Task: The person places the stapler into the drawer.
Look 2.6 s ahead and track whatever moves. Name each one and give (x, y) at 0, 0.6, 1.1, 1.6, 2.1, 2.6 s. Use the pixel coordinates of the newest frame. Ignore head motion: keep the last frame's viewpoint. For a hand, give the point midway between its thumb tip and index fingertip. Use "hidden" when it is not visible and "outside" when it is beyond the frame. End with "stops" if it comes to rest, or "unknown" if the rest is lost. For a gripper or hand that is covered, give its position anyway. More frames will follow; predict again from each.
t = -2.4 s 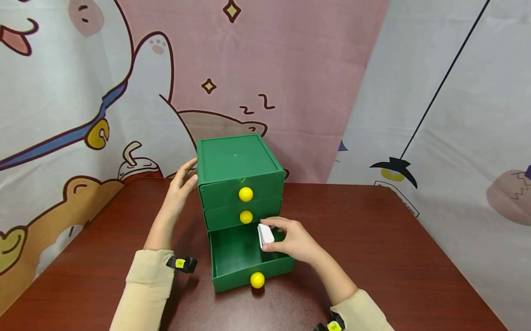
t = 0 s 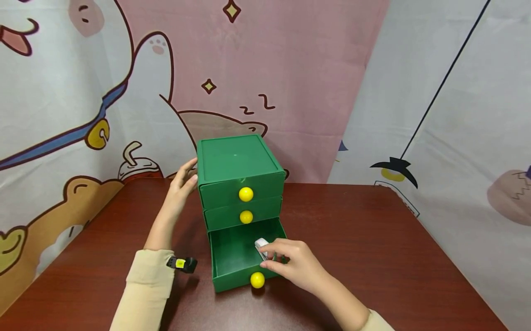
green drawer with yellow knob: (253, 273) (253, 273) (254, 273) (253, 271) (249, 251) (246, 239)
right hand: (266, 262) (263, 283) (261, 286) (260, 282) (256, 259) (252, 244)

